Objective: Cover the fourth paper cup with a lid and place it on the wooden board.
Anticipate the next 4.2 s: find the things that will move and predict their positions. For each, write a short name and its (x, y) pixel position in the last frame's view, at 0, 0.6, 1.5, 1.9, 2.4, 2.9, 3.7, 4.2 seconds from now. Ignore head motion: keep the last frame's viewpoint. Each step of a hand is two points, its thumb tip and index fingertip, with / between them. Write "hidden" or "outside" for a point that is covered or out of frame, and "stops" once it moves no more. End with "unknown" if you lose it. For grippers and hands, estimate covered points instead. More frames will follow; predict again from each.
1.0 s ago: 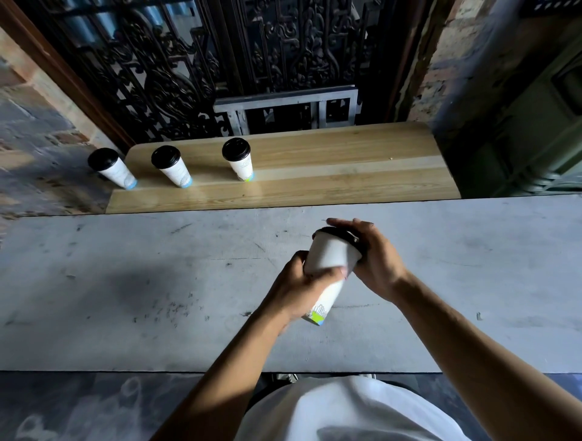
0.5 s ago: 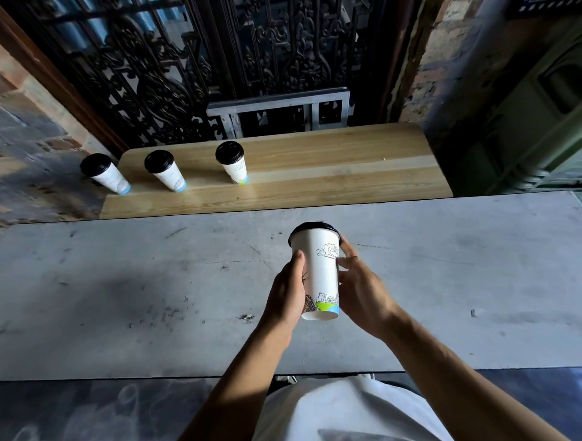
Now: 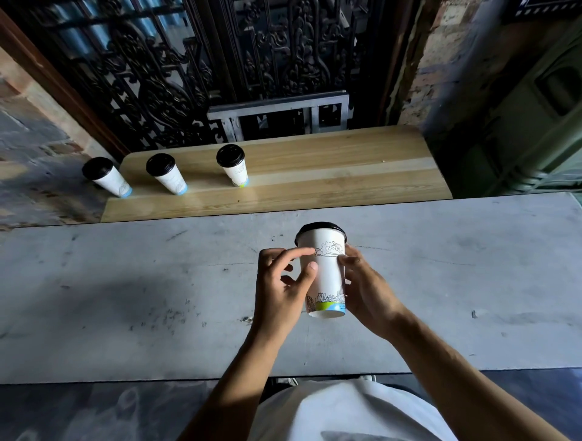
white paper cup with black lid: (323, 269) (315, 268) (318, 260) (317, 259) (318, 257) (318, 255) (311, 221) (301, 173)
left hand: (313, 262)/(312, 250) (304, 261)/(302, 254) (299, 262)/(297, 260) (290, 267)/(297, 245) (299, 263)/(296, 259) (298, 267)/(297, 247) (301, 239)/(292, 217) (297, 192)/(290, 174)
right hand: (338, 259)/(327, 247) (337, 266)/(332, 242) (337, 260)/(323, 250) (336, 254)/(320, 256) (335, 264)/(329, 245) (337, 266)/(330, 242) (315, 244)/(317, 214) (303, 191)/(307, 173)

